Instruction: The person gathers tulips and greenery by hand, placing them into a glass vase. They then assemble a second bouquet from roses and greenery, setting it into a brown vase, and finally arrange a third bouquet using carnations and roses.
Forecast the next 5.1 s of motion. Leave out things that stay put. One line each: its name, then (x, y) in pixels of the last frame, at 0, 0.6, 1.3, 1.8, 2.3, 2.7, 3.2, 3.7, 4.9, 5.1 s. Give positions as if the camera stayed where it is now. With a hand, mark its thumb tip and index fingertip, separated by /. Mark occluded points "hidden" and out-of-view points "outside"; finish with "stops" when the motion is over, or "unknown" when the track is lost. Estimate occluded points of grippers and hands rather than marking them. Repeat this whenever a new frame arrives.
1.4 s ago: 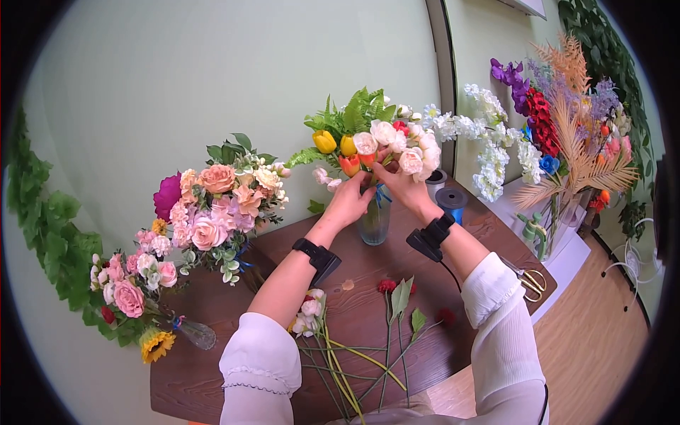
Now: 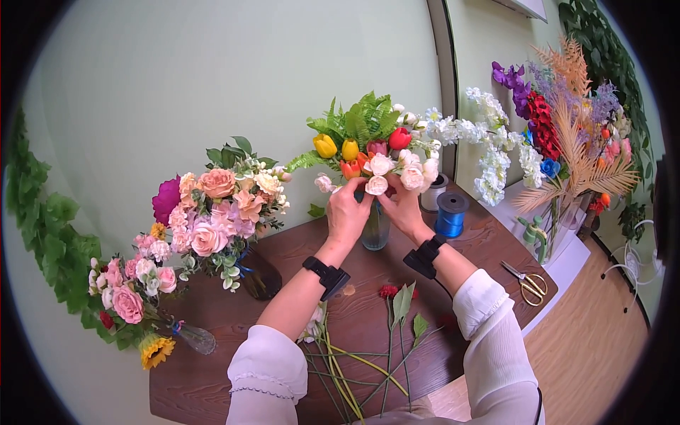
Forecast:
pale pink rose sprig: (378, 174) (367, 177) (351, 184) (336, 179) (327, 179) (330, 180) (331, 179) (345, 183) (341, 190) (341, 190)
left hand: (369, 187)/(364, 182) (361, 187)/(354, 184) (355, 189)/(348, 187) (349, 183)/(345, 180) (344, 178)/(346, 181) (349, 183)/(348, 183) (345, 183)/(340, 176) (346, 189)/(336, 182) (308, 415)/(312, 408) (321, 403)/(321, 398)
right hand: (376, 190)/(380, 179) (385, 178)/(383, 187) (371, 182)/(376, 176) (374, 181)/(379, 178) (376, 182)/(381, 174) (377, 188)/(385, 167) (376, 202)/(378, 178) (365, 222)/(375, 186) (393, 369)/(402, 361) (377, 372)/(375, 359)

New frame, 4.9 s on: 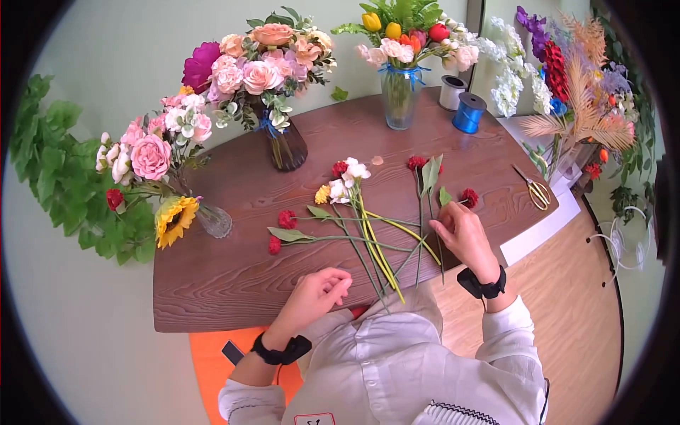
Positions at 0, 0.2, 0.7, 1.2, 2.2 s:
white flowers with light green stems: (362, 212) (362, 212) (362, 212) (362, 212) (343, 226)
small yellow flower stem: (345, 228) (345, 228) (345, 228) (345, 228) (332, 233)
red carnation with leaf: (319, 239) (319, 239) (319, 239) (310, 241) (314, 222)
red carnation stem: (348, 197) (348, 197) (348, 197) (348, 197) (331, 206)
red carnation with leaf: (420, 199) (420, 199) (420, 199) (420, 199) (350, 206)
red carnation with leaf: (457, 204) (457, 204) (457, 204) (457, 204) (352, 203)
left hand: (348, 283)/(350, 277) (362, 266)/(359, 264) (368, 256)/(350, 262) (356, 245)/(349, 244) (339, 246)/(329, 250)
right hand: (434, 226)/(442, 219) (421, 227)/(421, 210) (395, 230)/(395, 223) (370, 284)/(377, 275) (367, 268)/(358, 245)

